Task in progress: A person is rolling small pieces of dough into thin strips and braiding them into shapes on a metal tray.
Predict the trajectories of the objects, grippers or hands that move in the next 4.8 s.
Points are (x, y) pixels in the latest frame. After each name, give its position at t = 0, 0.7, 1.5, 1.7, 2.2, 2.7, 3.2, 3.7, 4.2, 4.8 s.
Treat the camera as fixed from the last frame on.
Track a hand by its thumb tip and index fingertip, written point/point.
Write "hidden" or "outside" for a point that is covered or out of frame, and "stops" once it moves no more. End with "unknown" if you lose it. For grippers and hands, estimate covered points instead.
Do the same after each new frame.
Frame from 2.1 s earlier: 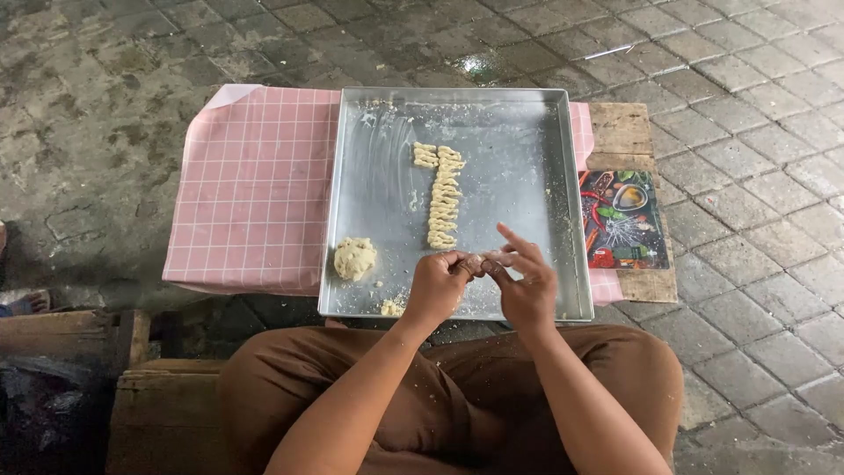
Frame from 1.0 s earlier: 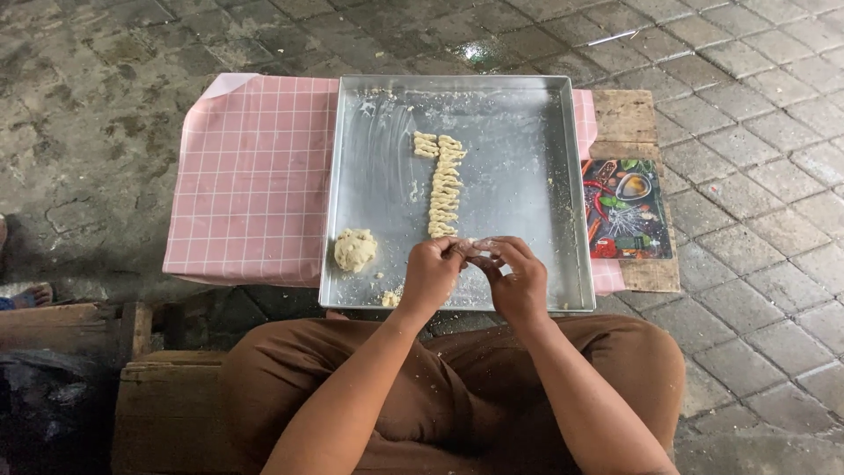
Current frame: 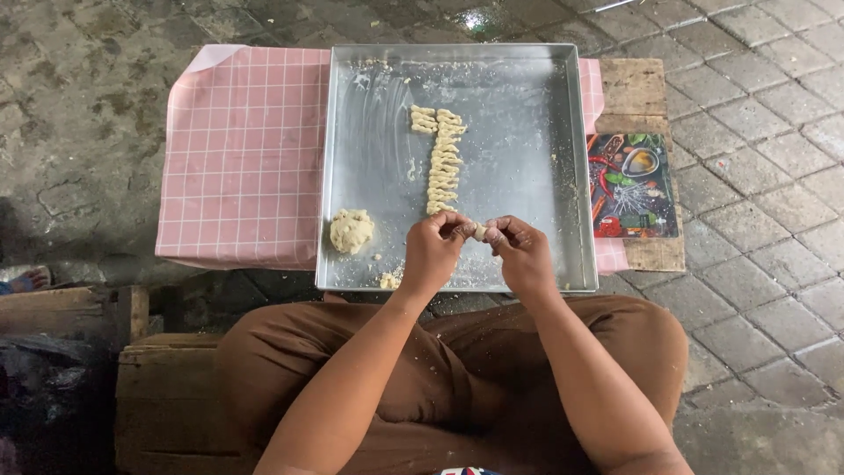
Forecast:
left hand: (473, 226)/(470, 224) (472, 218)/(466, 207) (469, 218)/(478, 229) (471, 213)/(486, 230) (482, 224)/(486, 242) (479, 225)/(475, 226) (478, 221)/(476, 221) (478, 217)/(482, 226) (480, 224)/(481, 236) (479, 218)/(493, 239)
right hand: (490, 228)/(486, 234) (475, 230)/(486, 213) (468, 232)/(475, 219) (481, 222)/(485, 223) (476, 236)/(486, 211) (478, 236)/(473, 228) (476, 232)/(474, 214) (483, 225)/(488, 218) (487, 241)/(466, 222) (478, 234)/(477, 228)

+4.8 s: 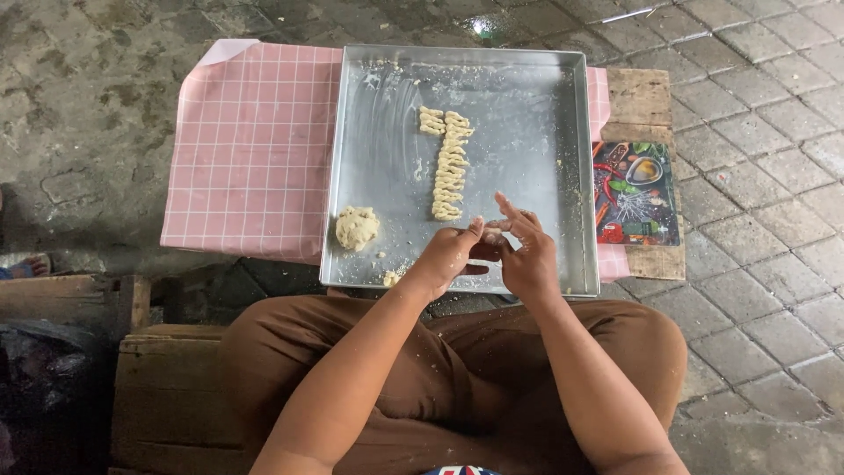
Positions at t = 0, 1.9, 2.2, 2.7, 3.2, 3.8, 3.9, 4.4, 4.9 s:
left hand: (487, 218)/(499, 239) (472, 211)/(454, 172) (515, 244)/(487, 192) (478, 223)/(458, 180) (466, 212)/(458, 168) (520, 233)/(485, 184) (483, 201)/(452, 169) (516, 261)/(481, 200) (553, 277)/(512, 210)
right hand: (485, 234)/(484, 227) (467, 255)/(482, 219) (477, 254)/(489, 220) (467, 262)/(469, 229) (531, 269)/(492, 205) (579, 269)/(535, 199) (546, 287)/(511, 212) (554, 267)/(513, 202) (581, 251)/(539, 199)

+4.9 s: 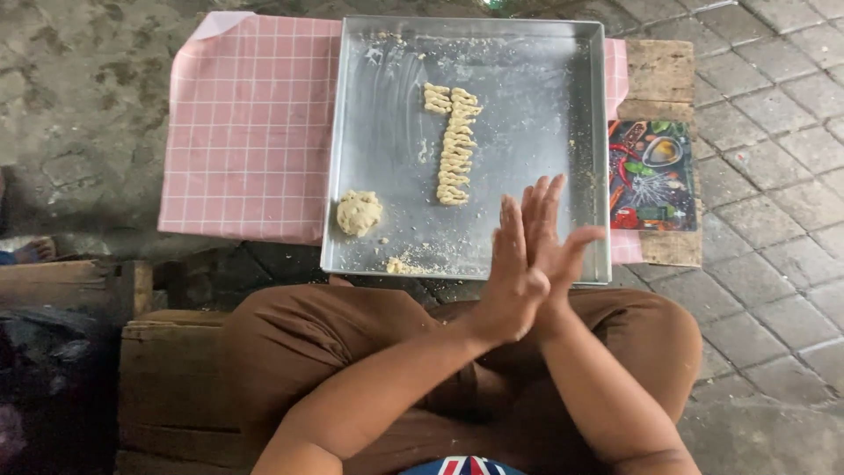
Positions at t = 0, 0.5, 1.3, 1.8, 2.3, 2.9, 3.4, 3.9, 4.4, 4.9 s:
small piece of dough: hidden hidden hidden hidden (450, 213) (489, 214) (468, 193) (469, 191) (472, 193) (471, 211)
left hand: (560, 271)/(517, 197) (522, 227)/(476, 171) (478, 209)/(459, 168) (495, 220)/(510, 181) (380, 168)/(454, 136) (486, 226)/(485, 213) (473, 190)/(473, 189) (473, 192)/(474, 189) (477, 195)/(477, 192) (475, 207)/(478, 207)
right hand: (587, 237)/(545, 183) (487, 258)/(487, 201) (532, 260)/(508, 197) (533, 231)/(521, 178) (462, 240)/(468, 217) (507, 210)/(507, 209) (460, 240)/(501, 216) (477, 257)/(512, 231) (440, 249)/(470, 230) (473, 246)/(482, 211)

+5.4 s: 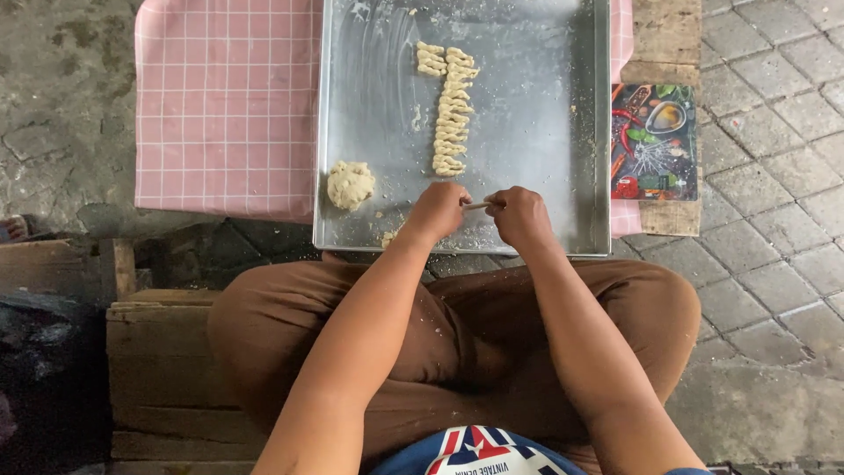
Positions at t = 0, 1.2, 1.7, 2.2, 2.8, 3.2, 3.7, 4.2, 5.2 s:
small piece of dough: (476, 206) (478, 194) (480, 188) (477, 185) (473, 190) (483, 182) (475, 184) (474, 179) (486, 184)
left hand: (463, 208)/(470, 205) (466, 226)/(469, 189) (466, 217)/(465, 177) (474, 224)/(472, 191) (469, 226)/(461, 194) (470, 223)/(461, 188) (463, 217)/(466, 186) (464, 218)/(464, 188) (477, 221)/(482, 188)
right hand: (491, 210)/(491, 203) (478, 217)/(492, 183) (485, 204)/(502, 168) (480, 216)/(488, 176) (474, 228)/(488, 188) (497, 194)/(507, 161) (478, 222)/(480, 181) (477, 205)/(487, 169) (485, 224)/(493, 182)

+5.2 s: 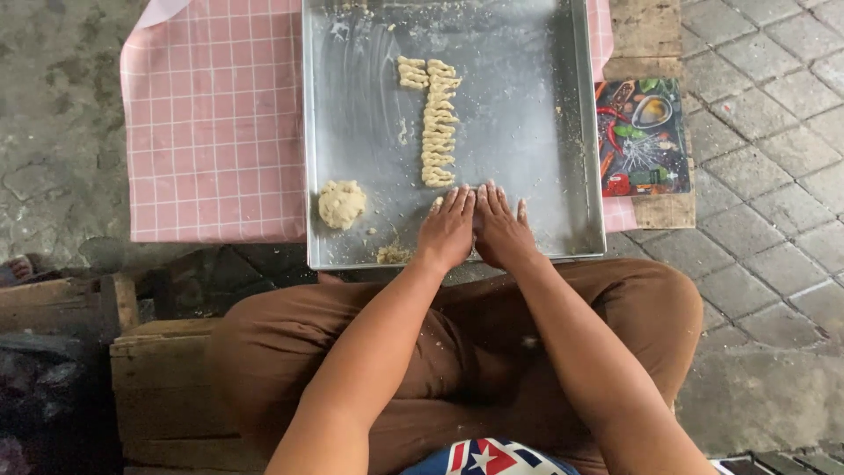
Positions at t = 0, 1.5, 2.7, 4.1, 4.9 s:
right hand: (477, 230)/(482, 187) (476, 202)/(500, 171) (476, 221)/(489, 180) (488, 221)/(496, 180) (485, 243)/(485, 199)

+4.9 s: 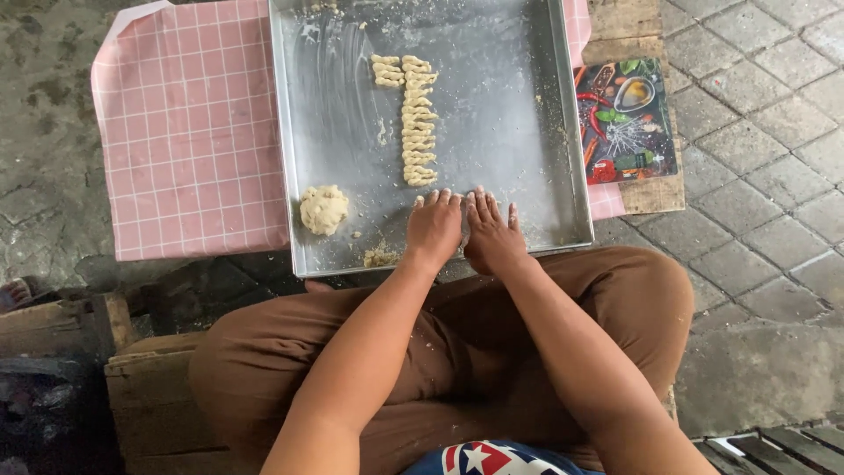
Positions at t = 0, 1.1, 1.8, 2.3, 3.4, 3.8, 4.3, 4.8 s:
left hand: (452, 218)/(456, 199) (452, 218)/(466, 188) (439, 208)/(437, 208) (455, 210)/(457, 218) (469, 196)/(470, 196) (462, 176)/(467, 181) (477, 196)/(473, 179) (475, 191)/(469, 188)
right hand: (475, 242)/(473, 197) (481, 222)/(494, 175) (491, 204)/(489, 197) (470, 210)/(472, 205) (480, 198)/(474, 195) (488, 186)/(483, 182) stops

